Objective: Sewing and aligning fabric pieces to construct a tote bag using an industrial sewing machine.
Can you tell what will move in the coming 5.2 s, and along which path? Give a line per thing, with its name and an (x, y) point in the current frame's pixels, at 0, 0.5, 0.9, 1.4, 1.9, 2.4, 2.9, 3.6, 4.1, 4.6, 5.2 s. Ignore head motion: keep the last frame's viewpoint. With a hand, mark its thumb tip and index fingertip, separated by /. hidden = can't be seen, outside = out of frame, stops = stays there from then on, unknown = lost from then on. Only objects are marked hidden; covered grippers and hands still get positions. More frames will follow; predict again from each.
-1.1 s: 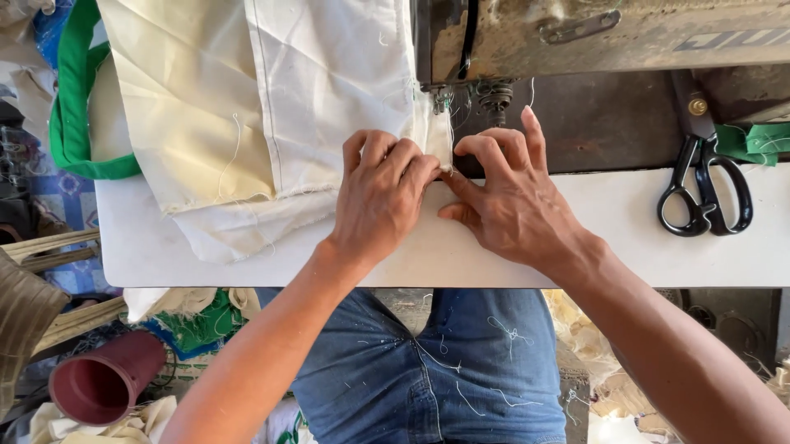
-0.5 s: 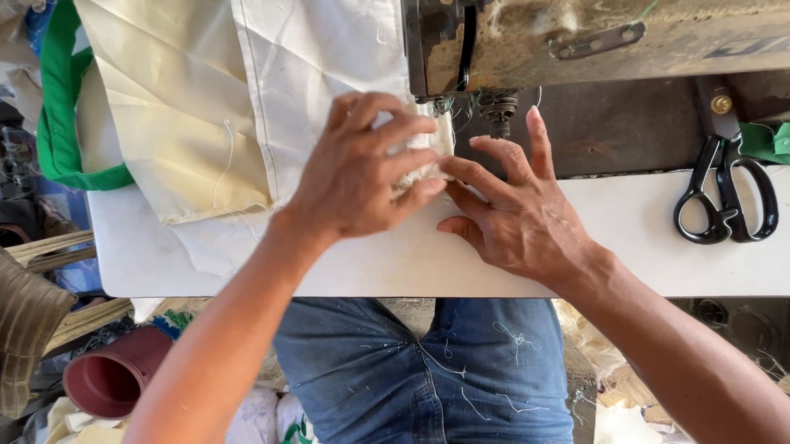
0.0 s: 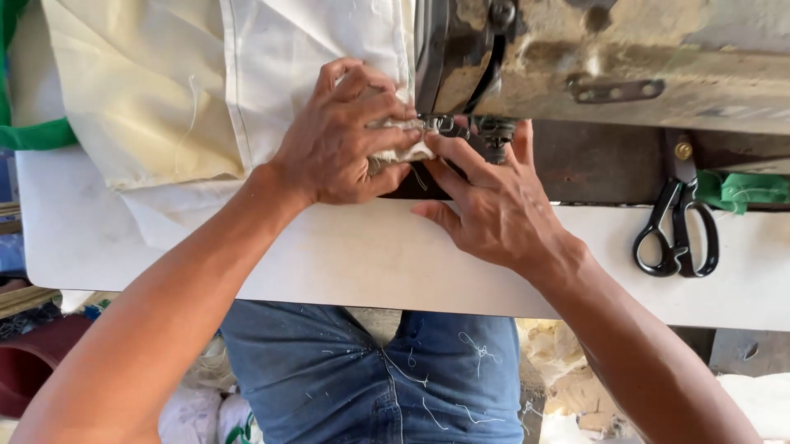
cream and white tote bag with green handles: (235, 80) (230, 61) (240, 37) (250, 39) (247, 42) (249, 37) (250, 32) (243, 39) (238, 43) (242, 42) (234, 55)
left hand: (404, 166)/(411, 141) (428, 143)/(414, 141) (415, 131)/(405, 152) (417, 156)/(411, 167) (384, 163)/(378, 180) (405, 160)/(423, 156) (416, 153)/(412, 156) (428, 173)/(430, 156) (401, 195)/(415, 145) (410, 179)/(406, 149) (399, 166)/(404, 130)
right hand: (414, 209)/(419, 152) (413, 206)/(427, 152) (416, 204)/(430, 152) (419, 201)/(430, 147) (417, 205)/(425, 146) (418, 199)/(430, 151) (418, 201)/(430, 144) (419, 199)/(428, 158) (414, 207)/(431, 159) (415, 203)/(424, 153) (409, 187)/(422, 135)

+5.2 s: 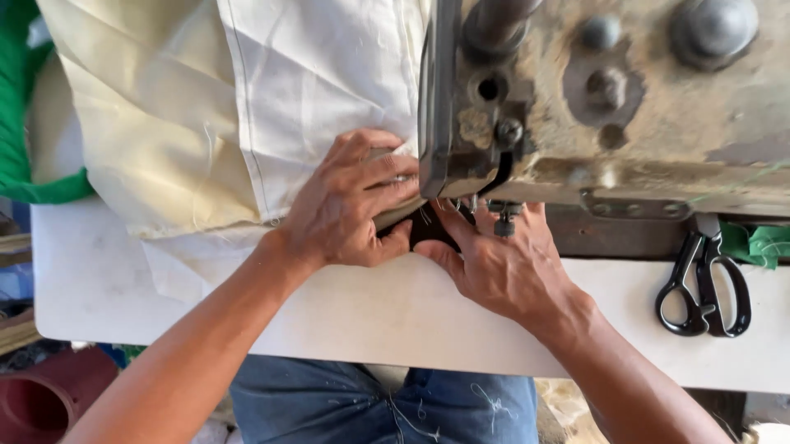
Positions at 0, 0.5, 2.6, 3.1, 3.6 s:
cream and white tote bag with green handles: (247, 117) (257, 96) (242, 105) (242, 106) (234, 100)
left hand: (411, 222)/(417, 185) (436, 182)/(440, 162) (429, 178)/(421, 193) (431, 178)/(422, 192) (426, 175)/(414, 188)

